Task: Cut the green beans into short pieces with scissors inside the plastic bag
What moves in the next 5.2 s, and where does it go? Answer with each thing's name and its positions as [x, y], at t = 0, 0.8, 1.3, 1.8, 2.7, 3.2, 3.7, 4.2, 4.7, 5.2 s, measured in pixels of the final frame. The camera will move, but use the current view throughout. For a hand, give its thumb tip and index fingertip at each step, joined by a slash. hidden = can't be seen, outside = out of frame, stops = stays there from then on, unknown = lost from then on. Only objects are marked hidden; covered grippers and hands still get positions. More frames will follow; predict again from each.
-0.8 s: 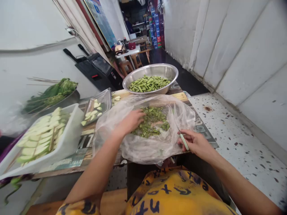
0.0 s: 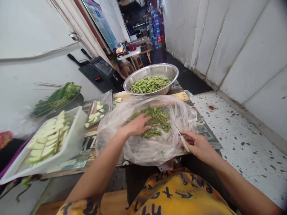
scissors with pale green handles: [183, 139] [183, 139] [176, 137] [179, 135] [177, 138] [183, 135] [178, 137] [174, 133] stops
left hand: [150, 125]/[152, 118] [161, 115]/[161, 115] [167, 126]/[164, 124] [162, 124]/[160, 121] [156, 124]/[152, 120] [156, 111]/[155, 110] [157, 111]/[158, 111] [162, 117]/[158, 116] [165, 124]/[162, 124] [164, 120]/[159, 121]
right hand: [180, 141]/[177, 135] [178, 143]/[180, 142] [170, 143]/[172, 143] [172, 140]/[175, 141] [170, 142]/[172, 144] [178, 138]/[176, 140] [172, 140]/[172, 141] [167, 138]/[169, 139] [166, 139]/[174, 142] [166, 139]/[168, 140]

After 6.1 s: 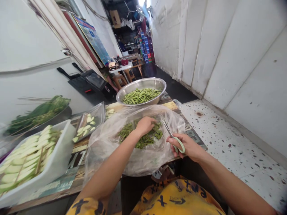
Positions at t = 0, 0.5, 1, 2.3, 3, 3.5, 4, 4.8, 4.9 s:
scissors with pale green handles: [173, 137] [166, 140] [161, 139] [169, 141] [167, 143] [162, 140] [162, 142] [162, 141] [163, 140]
left hand: [154, 125]/[157, 124] [154, 125]/[151, 128] [151, 128]/[147, 130] [140, 126]/[141, 126] [145, 128]/[144, 129] [152, 133]/[149, 134] [152, 132]/[149, 134] [153, 128]/[150, 131] [153, 129]/[150, 131]
right hand: [167, 140]/[168, 144] [159, 144]/[162, 146] [154, 144]/[160, 146] [163, 145]/[164, 147] [161, 146]/[164, 149] [156, 145]/[161, 149] [155, 147]/[158, 149] [154, 144]/[159, 147] [155, 145]/[158, 146]

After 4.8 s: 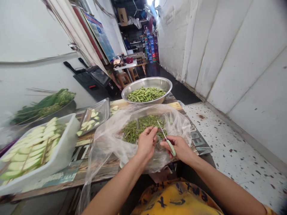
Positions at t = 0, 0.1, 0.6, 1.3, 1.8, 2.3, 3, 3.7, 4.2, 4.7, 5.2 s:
scissors with pale green handles: [167, 140] [168, 139] [167, 142] [172, 142] [171, 144] [170, 143] [168, 145] [166, 144] stops
small handful of green bean pods: [157, 130] [157, 130] [158, 135] hidden hidden hidden hidden [151, 136] [155, 137] stops
left hand: [159, 127]/[155, 129] [159, 128]/[155, 129] [161, 133]/[158, 135] [137, 132]/[137, 134] [142, 138]/[139, 140] [144, 131]/[148, 125] [143, 132]/[142, 134] [153, 135]/[150, 138] [156, 136]/[154, 138] [156, 136]/[153, 137] [157, 131]/[153, 131]
right hand: [160, 143]/[164, 147] [160, 144]/[163, 145] [161, 148]/[167, 152] [167, 148]/[169, 150] [165, 148]/[167, 151] [165, 148]/[168, 151] [162, 150]/[165, 153] [161, 152]/[163, 153] [161, 152]/[165, 154] [162, 149]/[166, 152] [161, 149]/[163, 150]

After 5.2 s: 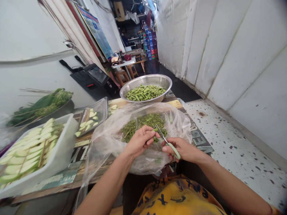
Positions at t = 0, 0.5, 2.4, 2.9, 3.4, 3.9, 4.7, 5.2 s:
scissors with pale green handles: [167, 143] [167, 144] [180, 147] [174, 142] [169, 141] [171, 139] [168, 141] [170, 140]
small handful of green bean pods: [155, 135] [157, 139] hidden hidden [155, 129] [154, 129] [157, 133] [159, 132]
left hand: [157, 132]/[153, 131] [160, 136]/[154, 135] [152, 117]/[154, 116] [152, 124]/[153, 122] [157, 129]/[156, 128] [157, 128]/[154, 128] [159, 132]/[154, 134] [159, 134]/[155, 136]
right hand: [161, 150]/[163, 150] [161, 150]/[166, 152] [174, 151]/[177, 155] [168, 146]/[171, 149] [163, 146]/[165, 148] [164, 144]/[167, 145] [161, 145]/[167, 151] [163, 143]/[168, 149]

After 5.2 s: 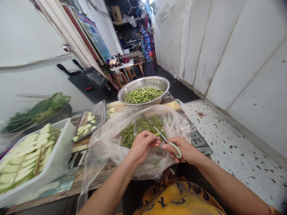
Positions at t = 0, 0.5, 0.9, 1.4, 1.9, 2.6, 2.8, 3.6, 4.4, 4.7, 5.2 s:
scissors with pale green handles: [168, 143] [177, 146] [181, 142] [180, 143] [180, 144] [180, 143] [191, 133] [162, 99] [187, 112] [162, 137] [158, 148]
translucent plastic bag of bean pieces: [140, 140] [140, 140] [146, 140] [146, 137] [145, 139] [144, 141] [140, 141] [130, 144] [135, 144] stops
left hand: [157, 137]/[153, 139] [137, 94]/[133, 84] [121, 126]/[118, 125] [125, 109]/[122, 111] unknown
right hand: [161, 146]/[167, 152] [172, 150]/[171, 152] [176, 145]/[176, 147] [175, 146]/[176, 148] [175, 146]/[175, 149] [174, 147]/[175, 149] [182, 134]/[182, 128] [153, 105]/[154, 102] [175, 123]/[180, 109] [157, 142]/[159, 142] [152, 157]/[159, 154]

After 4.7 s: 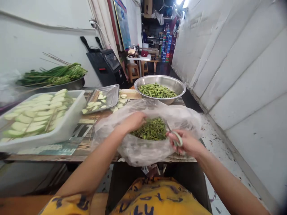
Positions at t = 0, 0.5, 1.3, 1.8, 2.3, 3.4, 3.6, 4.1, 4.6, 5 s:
scissors with pale green handles: [173, 134] [167, 142] [167, 141] [165, 142] [168, 145] [182, 158] [186, 160] [189, 159] [174, 154] [172, 152]
translucent plastic bag of bean pieces: [149, 130] [149, 130] [149, 130] [149, 130] [149, 130] [154, 134] stops
green bean pod: hidden hidden hidden hidden hidden hidden hidden hidden [156, 134] [159, 139]
left hand: [145, 122]/[146, 122] [156, 132]/[154, 132] [155, 133]/[151, 134] [155, 133]/[151, 133] [154, 130]/[150, 131] [140, 163]/[147, 162] [150, 172]/[156, 159] [158, 137]/[157, 140] [158, 134]/[154, 141] [162, 139]/[157, 145]
right hand: [169, 136]/[167, 138] [161, 148]/[164, 148] [161, 147]/[164, 148] [160, 147]/[163, 150] [162, 150]/[166, 152] [182, 159]/[182, 157] [186, 162]/[186, 161] [187, 163]/[186, 153] [169, 160]/[167, 160] [166, 159]/[170, 162]

